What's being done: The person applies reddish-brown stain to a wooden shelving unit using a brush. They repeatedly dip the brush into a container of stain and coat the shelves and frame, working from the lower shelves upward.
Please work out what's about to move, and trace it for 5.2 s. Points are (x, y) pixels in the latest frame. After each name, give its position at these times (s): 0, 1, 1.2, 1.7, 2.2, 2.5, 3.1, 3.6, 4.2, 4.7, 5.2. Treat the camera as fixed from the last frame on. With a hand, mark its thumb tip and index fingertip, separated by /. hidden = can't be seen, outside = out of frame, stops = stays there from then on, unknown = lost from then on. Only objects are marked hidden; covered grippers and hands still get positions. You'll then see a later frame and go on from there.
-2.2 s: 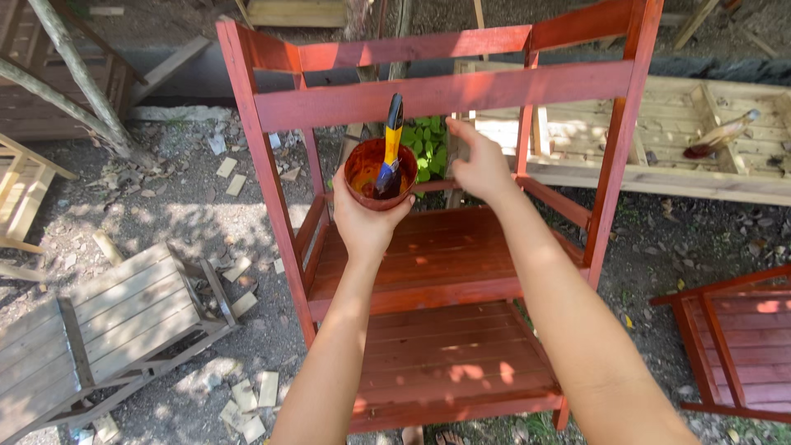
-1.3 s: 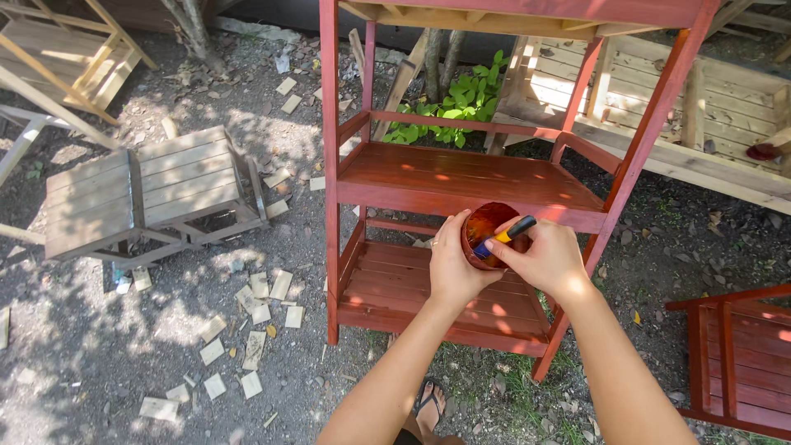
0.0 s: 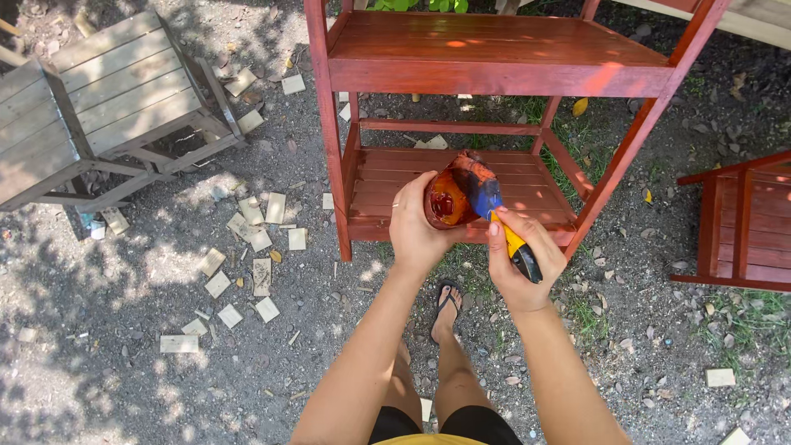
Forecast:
cut plastic stain container: (451, 200) (484, 241) (472, 238) (462, 220) (459, 221) (455, 206) (423, 172) (388, 163) (365, 156) (359, 175) (359, 180)
paintbrush with blue, yellow and black handle: (498, 220) (526, 244) (511, 244) (500, 228) (518, 233) (520, 213) (489, 166) (450, 135) (429, 108) (395, 114) (382, 133)
left hand: (467, 232)/(434, 177) (486, 268)/(464, 209) (477, 263)/(451, 208) (462, 251)/(442, 192) (463, 251)/(437, 195) (465, 229)/(435, 184) (445, 186)/(403, 161) (403, 176)/(371, 153) (380, 168)/(342, 140) (378, 185)/(338, 164) (378, 191)/(340, 170)
right hand: (495, 221)/(501, 210) (552, 236)/(542, 238) (533, 236)/(521, 238) (507, 223)/(502, 218) (521, 232)/(523, 225) (519, 213)/(529, 204) (500, 161)/(491, 163) (461, 130)/(453, 125) (427, 109)/(427, 99) (391, 110)/(392, 108) (377, 126)/(381, 127)

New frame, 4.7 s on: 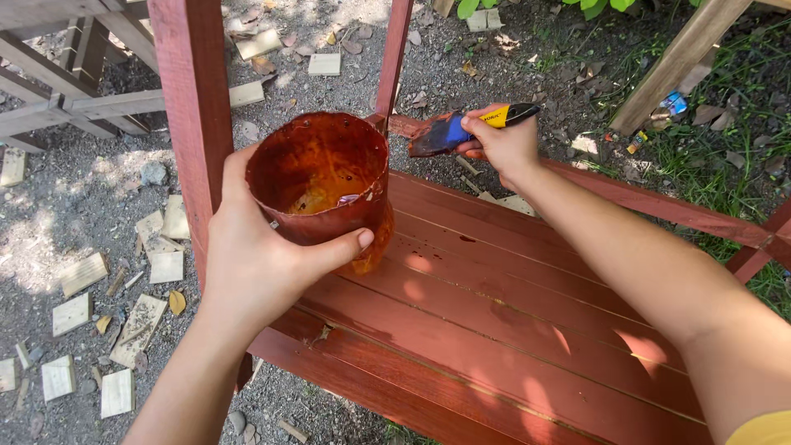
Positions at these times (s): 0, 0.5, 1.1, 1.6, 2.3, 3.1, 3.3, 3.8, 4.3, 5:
cut plastic stain container: (325, 188) (324, 203) (323, 211) (331, 210) (396, 162) (363, 140) (369, 146) (432, 155) (482, 151) (543, 174)
paintbrush with blue, yellow and black handle: (470, 126) (435, 156) (406, 162) (424, 162) (549, 200) (459, 175) (425, 167) (655, 233) (666, 259) (758, 277)
left hand: (366, 233)/(281, 142) (364, 249)/(284, 161) (361, 258)/(280, 170) (370, 252)/(292, 162) (413, 201)/(365, 130) (388, 184)/(330, 96) (392, 188)/(332, 109) (447, 203)/(407, 106) (489, 204)/(457, 96) (548, 240)/(510, 119)
right hand: (464, 116)/(467, 115) (429, 140)/(437, 147) (407, 152)/(411, 154) (418, 150)/(426, 152) (541, 183)/(544, 190) (451, 162)/(458, 163) (415, 151)/(427, 153) (621, 236)/(655, 217) (642, 270)/(655, 252) (718, 282)/(750, 260)

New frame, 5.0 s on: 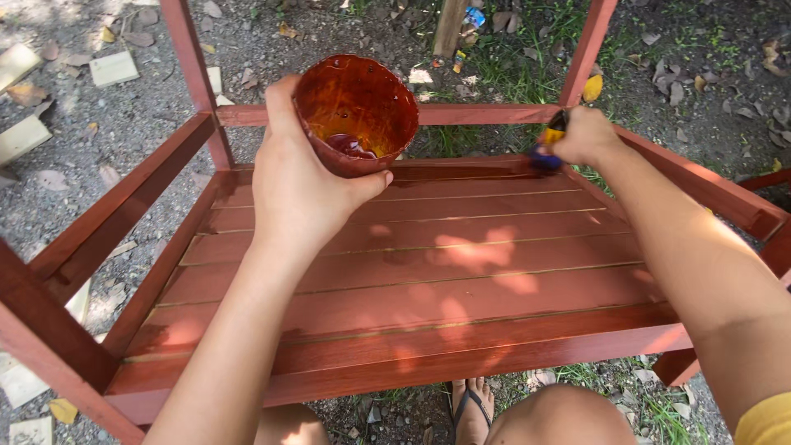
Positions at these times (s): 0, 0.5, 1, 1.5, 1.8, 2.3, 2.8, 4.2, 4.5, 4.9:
cut plastic stain container: (356, 117) (379, 112) (384, 107) (392, 110) (380, 106) (358, 103) (343, 103) (285, 101) (280, 111) (218, 114)
paintbrush with blue, yellow and black handle: (551, 141) (507, 139) (544, 144) (537, 148) (542, 139) (491, 137) (540, 133) (470, 135) (526, 132) (401, 133)
left hand: (385, 173)/(304, 76) (403, 172)/(331, 70) (407, 169)/(341, 64) (415, 173)/(349, 66) (404, 168)/(338, 62) (384, 169)/(308, 62) (372, 167)/(294, 64) (326, 161)/(226, 67) (319, 167)/(223, 75) (271, 167)/(151, 85)
right hand: (530, 154)/(544, 130) (495, 142)/(513, 130) (518, 151)/(527, 141) (535, 155)/(541, 145) (531, 146)/(542, 136) (484, 142)/(485, 132) (524, 142)/(541, 125) (459, 143)/(468, 129) (504, 142)/(517, 124) (383, 146)/(390, 122)

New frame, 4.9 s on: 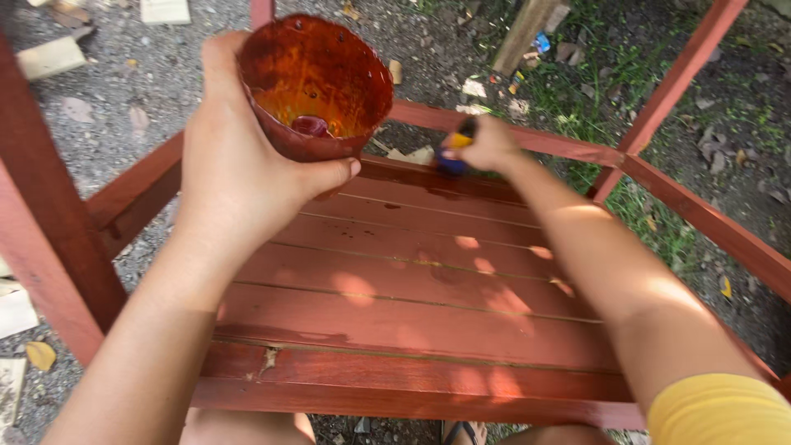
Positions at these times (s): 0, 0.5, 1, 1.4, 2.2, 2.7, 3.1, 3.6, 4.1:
cut plastic stain container: (316, 94) (291, 100) (266, 98) (263, 80) (243, 80) (233, 69) (232, 68) (287, 65) (282, 66)
paintbrush with blue, yellow and black handle: (456, 148) (482, 151) (344, 127) (424, 148) (312, 126) (303, 124) (327, 135) (373, 127) (352, 128)
left hand: (351, 162)/(258, 47) (319, 168)/(227, 49) (308, 163)/(199, 55) (313, 137)/(199, 35) (296, 118)/(180, 43) (289, 115)/(165, 32) (287, 117)/(158, 23) (339, 115)/(208, 1) (332, 118)/(207, 7)
right hand: (435, 157)/(447, 135) (468, 152)/(468, 140) (314, 135)/(330, 108) (408, 154)/(408, 139) (291, 130)/(294, 118) (283, 119)/(287, 103) (312, 125)/(327, 121) (352, 117)/(363, 127) (307, 96)/(299, 97)

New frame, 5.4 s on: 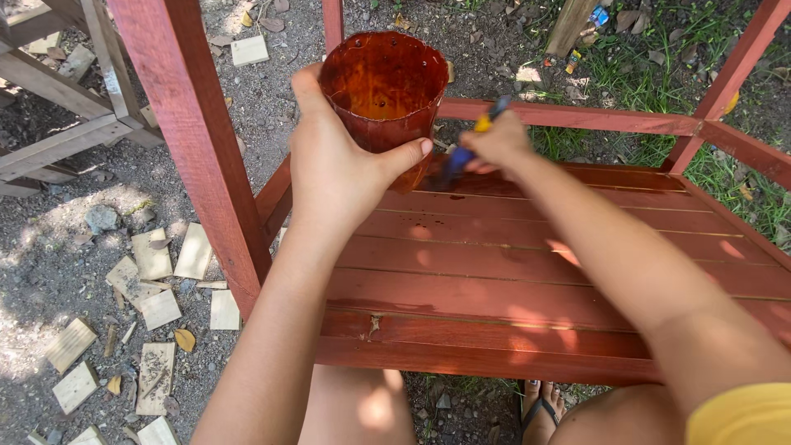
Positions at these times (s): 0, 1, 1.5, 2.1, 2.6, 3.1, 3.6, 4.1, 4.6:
cut plastic stain container: (386, 101) (513, 137) (585, 155) (589, 156) (578, 143) (522, 128) (481, 137) (443, 130) (378, 128)
paintbrush with blue, yellow and black handle: (468, 145) (691, 172) (686, 182) (709, 188) (681, 173) (680, 174) (662, 169) (569, 162) (439, 141)
left hand: (424, 143)/(333, 69) (545, 183)/(469, 102) (596, 208)/(541, 125) (606, 207)/(545, 124) (602, 195)/(531, 111) (552, 179)/(475, 97) (510, 188)/(437, 108) (479, 179)/(397, 108) (421, 172)/(331, 100)
right hand: (459, 136)/(474, 140) (680, 167)/(704, 166) (670, 192)/(692, 182) (701, 197)/(716, 182) (659, 184)/(678, 168) (659, 182)/(663, 170) (652, 179)/(646, 168) (562, 172)/(550, 158) (418, 149)/(426, 122)

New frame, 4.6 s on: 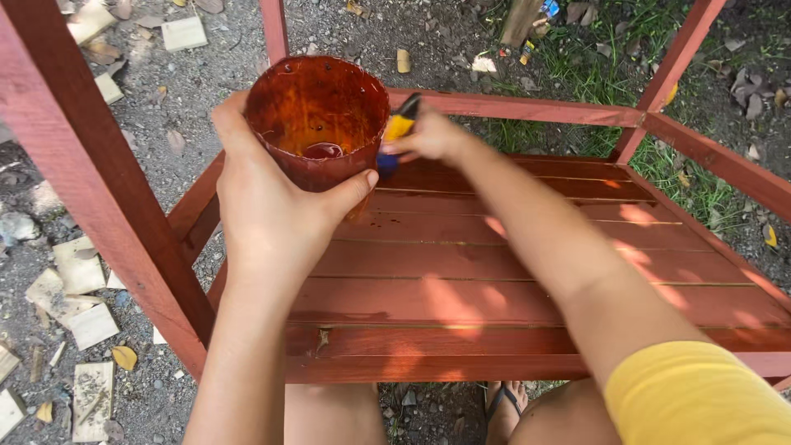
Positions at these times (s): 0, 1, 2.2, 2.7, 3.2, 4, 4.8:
cut plastic stain container: (319, 126) (301, 114) (388, 162) (392, 165) (329, 123) (324, 93) (311, 91)
paintbrush with blue, yellow and black handle: (394, 136) (434, 153) (628, 112) (416, 127) (501, 153) (444, 161) (346, 181)
left hand: (369, 174)/(262, 95) (349, 160)/(237, 75) (394, 217)/(349, 116) (398, 220)/(354, 125) (364, 172)/(275, 70) (365, 146)/(241, 20) (357, 139)/(224, 16)
right hand: (372, 145)/(380, 116) (418, 162)/(411, 149) (625, 103)/(629, 100) (395, 145)/(411, 136) (498, 130)/(503, 137) (432, 149)/(448, 149) (339, 153)/(347, 159)

